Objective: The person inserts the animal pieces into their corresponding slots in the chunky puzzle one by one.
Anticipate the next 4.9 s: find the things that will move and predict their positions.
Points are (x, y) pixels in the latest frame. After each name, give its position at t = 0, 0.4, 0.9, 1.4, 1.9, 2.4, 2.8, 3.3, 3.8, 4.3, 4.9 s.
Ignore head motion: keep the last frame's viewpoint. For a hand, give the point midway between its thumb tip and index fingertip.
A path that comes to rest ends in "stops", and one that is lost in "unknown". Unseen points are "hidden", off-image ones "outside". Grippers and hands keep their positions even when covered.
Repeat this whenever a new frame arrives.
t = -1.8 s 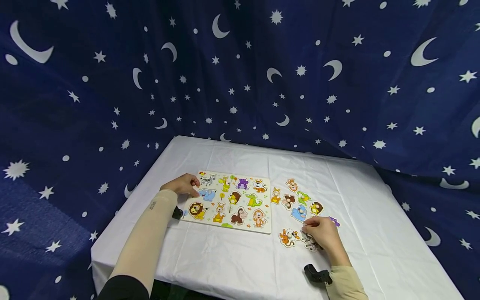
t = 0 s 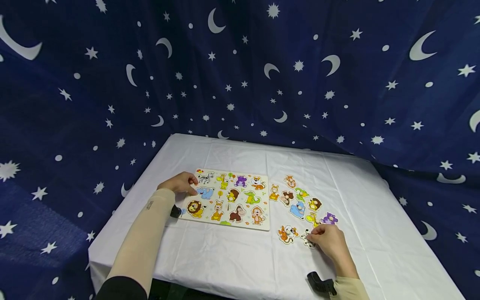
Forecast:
zebra puzzle piece: (307, 238) (307, 238) (307, 238) (307, 238) (307, 238) (307, 238) (307, 237) (304, 236) (301, 234) (295, 231) (292, 229)
right hand: (317, 241) (317, 242) (316, 241) (316, 240) (315, 240) (316, 239) (316, 238) (313, 236) (309, 234) (302, 231) (300, 229)

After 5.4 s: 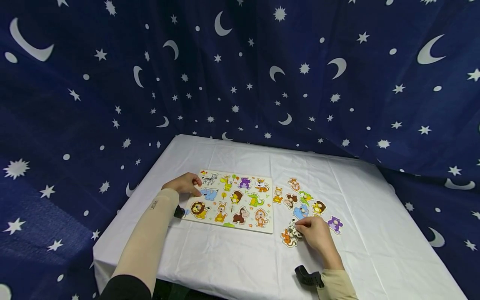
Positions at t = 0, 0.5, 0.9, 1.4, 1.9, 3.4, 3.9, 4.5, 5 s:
zebra puzzle piece: (295, 230) (293, 228) (289, 226) (284, 224) (281, 219) (269, 213) (263, 210) (256, 208) (250, 206)
right hand: (303, 229) (300, 226) (297, 224) (291, 222) (288, 217) (274, 210) (269, 206) (262, 205) (256, 203)

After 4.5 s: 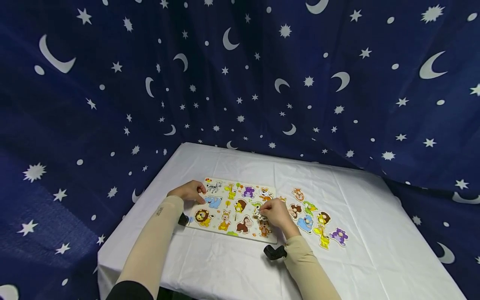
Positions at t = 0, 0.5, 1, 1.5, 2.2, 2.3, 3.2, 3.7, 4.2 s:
zebra puzzle piece: (260, 216) (254, 214) (248, 212) (242, 209) (239, 208) (238, 207) (232, 200) (228, 198) (224, 195)
right hand: (266, 213) (260, 211) (253, 211) (247, 209) (243, 206) (243, 205) (236, 198) (233, 197) (228, 197)

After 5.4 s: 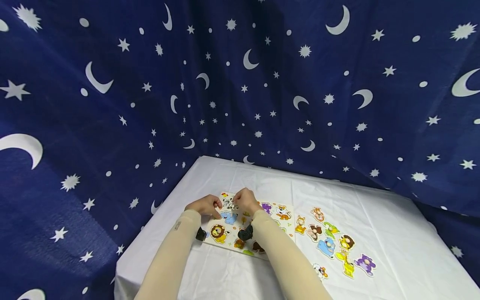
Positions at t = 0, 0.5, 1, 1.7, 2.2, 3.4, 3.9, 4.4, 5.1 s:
right hand: (238, 204) (237, 204) (234, 203) (233, 203) (233, 203) (243, 201) (258, 203) (270, 206) (290, 210)

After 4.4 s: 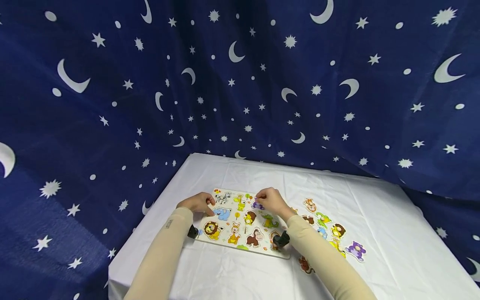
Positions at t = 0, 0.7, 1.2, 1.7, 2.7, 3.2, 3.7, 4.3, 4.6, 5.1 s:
orange kangaroo puzzle piece: (295, 212) (295, 212) (295, 212) (295, 212) (294, 218) (295, 217) (295, 217) (293, 218) (291, 219) (290, 220)
right hand: (262, 201) (282, 204) (294, 211) (297, 217) (297, 217) (299, 216) (299, 216) (297, 217) stops

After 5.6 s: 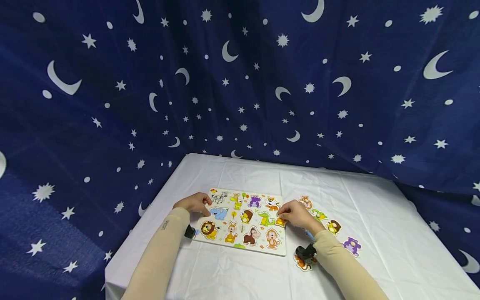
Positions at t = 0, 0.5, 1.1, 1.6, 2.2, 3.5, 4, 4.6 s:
orange kangaroo puzzle piece: (281, 219) (275, 221) (266, 223) (260, 226) (251, 226) (243, 229) (237, 231) (232, 233)
right hand: (285, 218) (279, 219) (270, 222) (264, 224) (254, 225) (245, 227) (239, 229) (234, 232)

